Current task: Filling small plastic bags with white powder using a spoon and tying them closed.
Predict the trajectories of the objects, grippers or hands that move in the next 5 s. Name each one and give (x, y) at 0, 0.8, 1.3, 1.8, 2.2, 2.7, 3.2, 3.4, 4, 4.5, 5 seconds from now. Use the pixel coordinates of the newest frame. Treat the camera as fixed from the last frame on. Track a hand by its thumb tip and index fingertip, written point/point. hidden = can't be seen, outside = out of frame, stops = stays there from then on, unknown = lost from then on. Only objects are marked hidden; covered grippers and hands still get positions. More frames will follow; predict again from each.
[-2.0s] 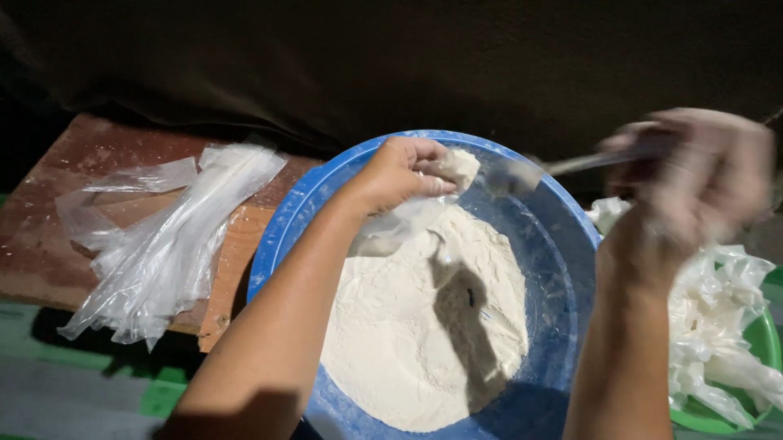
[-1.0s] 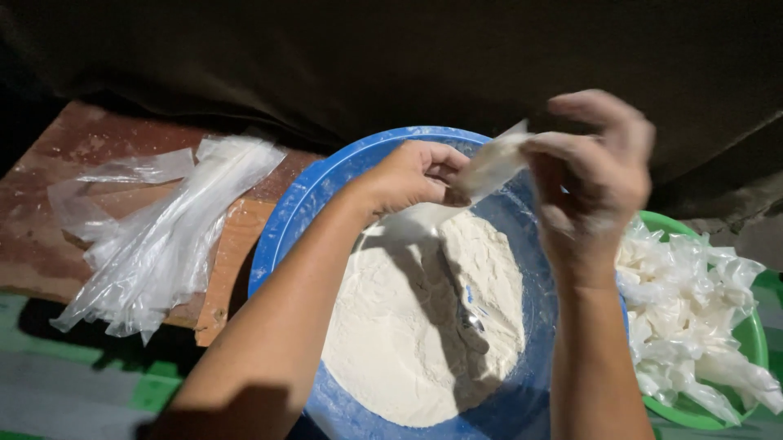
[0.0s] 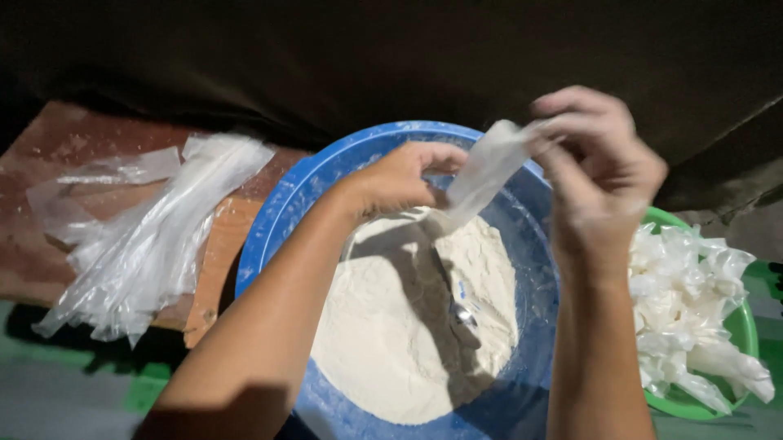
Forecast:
small clear plastic bag: (475, 183) (484, 178) (492, 161) (494, 164) (502, 167) (489, 151) (471, 158) (487, 166) (471, 178) (473, 175) (454, 172)
left hand: (451, 211)/(482, 171) (476, 180)/(466, 206) (473, 169)/(460, 198) (482, 168)/(464, 202) (484, 194)/(480, 220) (446, 145)/(445, 143) (468, 144)/(469, 149) (475, 161)/(478, 157) (475, 182)/(471, 179) (466, 179)/(473, 173) (441, 170)/(451, 166)
right hand: (528, 137)/(539, 135) (613, 121)/(618, 132) (646, 113)/(602, 123) (513, 136)/(488, 131) (519, 140)/(515, 140) (519, 137)/(522, 148) (459, 175)/(468, 158) (474, 160)/(484, 151) (484, 145)/(490, 155) (508, 148)/(511, 140) (450, 189)/(452, 179)

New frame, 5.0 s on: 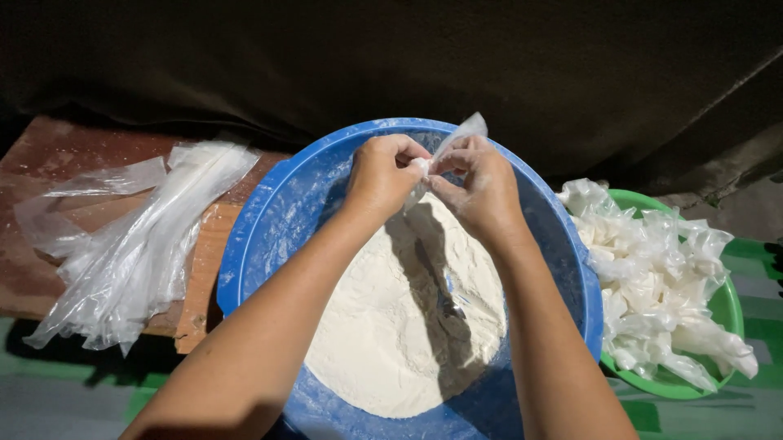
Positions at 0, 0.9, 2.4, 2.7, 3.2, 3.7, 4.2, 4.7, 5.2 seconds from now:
metal spoon: (437, 277) (437, 277) (450, 267) (446, 284) (443, 273) (432, 228) (458, 218) (484, 218) (476, 227)
small clear plastic bag: (431, 165) (433, 180) (723, 379) stops
small clear plastic bag: (76, 186) (76, 186) (76, 186) (76, 186) (106, 186) (244, 66) (445, 165) (428, 134) (416, 129)
left hand: (420, 164)/(430, 160) (440, 155)/(441, 161) (559, 111)/(556, 76) (237, 39)/(229, 22) (88, 234)/(72, 184) (227, 77)/(220, 71) (441, 163)/(440, 155) (379, 88)/(369, 87) (381, 73)/(358, 39)
right hand: (429, 181)/(430, 173) (449, 173)/(444, 159) (455, 225)/(446, 221) (420, 254)/(442, 248) (429, 250)/(436, 252) (424, 212)/(428, 216) (443, 189)/(445, 193) (460, 191)/(464, 208) (455, 206)/(469, 217)

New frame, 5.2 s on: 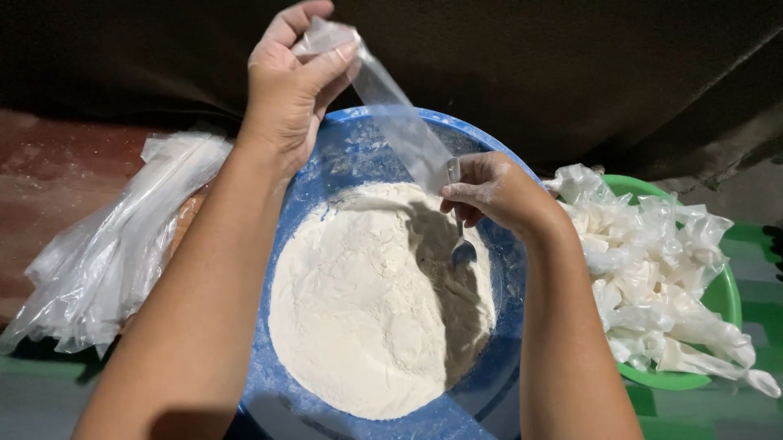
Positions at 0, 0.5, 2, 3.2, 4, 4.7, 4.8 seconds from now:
metal spoon: (459, 214) (451, 200) (551, 114) (537, 108) (507, 114) (505, 131) (504, 135)
small clear plastic bag: (389, 108) (352, 117) (363, 165) (359, 178) (351, 190) stops
left hand: (354, 49)/(328, 12) (383, 64)/(380, 35) (415, 151)/(423, 102) (417, 154)/(434, 97) (390, 161)/(428, 98) (388, 165)/(438, 110) (385, 169)/(437, 109)
right hand: (441, 192)/(455, 204) (439, 153)/(436, 179) (639, 80)/(605, 90) (617, 68)/(583, 82) (573, 72)/(545, 88) (600, 68)/(549, 93) (614, 71)/(557, 90)

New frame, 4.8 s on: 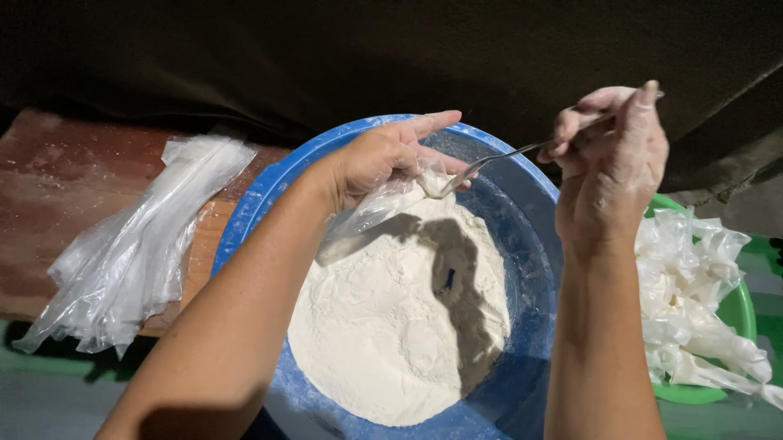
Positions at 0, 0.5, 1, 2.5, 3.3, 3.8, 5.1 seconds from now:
metal spoon: (532, 148) (447, 206) (545, 133) (517, 136) (448, 208) (581, 130) (553, 164)
small clear plastic bag: (383, 205) (373, 191) (379, 194) (399, 190) (395, 173) (393, 189) (400, 179)
left hand: (408, 178)/(460, 118) (397, 158)/(432, 86) (405, 161)/(442, 106) (446, 141)/(449, 137) (432, 110)/(437, 98) (435, 139)/(439, 143) (443, 125)/(446, 126)
right hand: (649, 89)/(588, 105) (461, 162)/(447, 170) (616, 97)/(593, 111) (568, 108)/(546, 121) (472, 153)/(470, 158) (688, 103)/(673, 103) (672, 83)/(651, 92)

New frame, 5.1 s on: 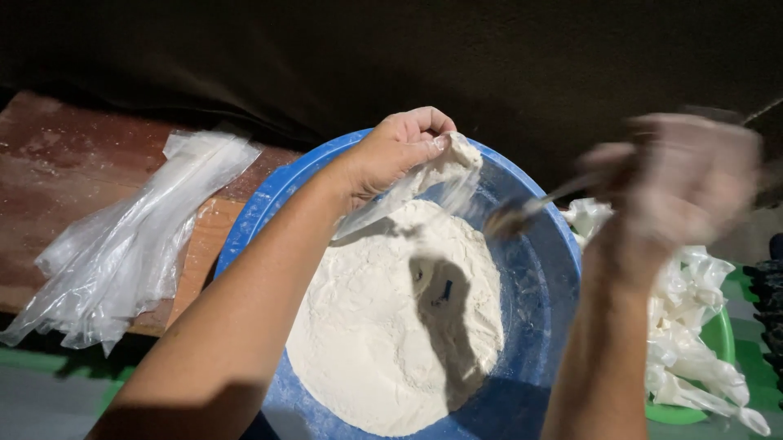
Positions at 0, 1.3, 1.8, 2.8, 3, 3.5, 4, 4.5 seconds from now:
metal spoon: (569, 189) (437, 311) (437, 311) (458, 286) (456, 266) (423, 302) (484, 251) (530, 305)
small clear plastic bag: (406, 189) (446, 202) (460, 196) (431, 161) (432, 152) (426, 162) stops
left hand: (452, 140)/(455, 142) (493, 165)/(486, 168) (499, 218)/(510, 196) (441, 145)/(456, 140) (440, 138)/(447, 132) (445, 153)/(443, 136) (449, 149)/(444, 135) (442, 148)/(448, 148)
right hand: (677, 120)/(657, 127) (505, 143)/(509, 154) (505, 175)/(511, 171) (450, 247)/(456, 244) (463, 232)/(464, 232) (410, 282)/(410, 274) (485, 251)/(485, 242) (571, 298)/(569, 304)

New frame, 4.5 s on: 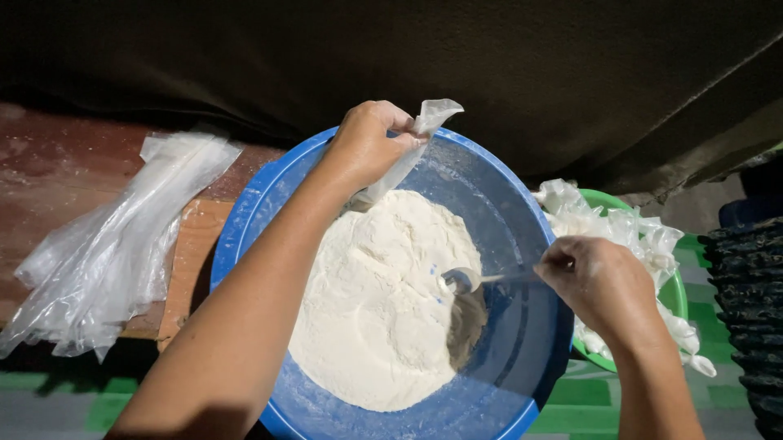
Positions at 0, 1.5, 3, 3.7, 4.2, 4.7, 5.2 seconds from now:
metal spoon: (508, 279) (496, 292) stops
small clear plastic bag: (407, 155) (456, 165) (464, 155) (439, 164) (455, 160) (443, 150) (453, 162)
left hand: (420, 138)/(426, 138) (470, 203)/(497, 181) (430, 179)/(427, 169) (449, 160)/(450, 155) (452, 170)/(463, 149) (426, 156)/(446, 145) (464, 140)/(464, 162)
right hand: (544, 270)/(543, 275) (475, 133)/(484, 148) (500, 129)/(502, 130) (446, 162)/(451, 164) (462, 158)/(474, 160) (439, 168)/(444, 159) (466, 159)/(468, 150)

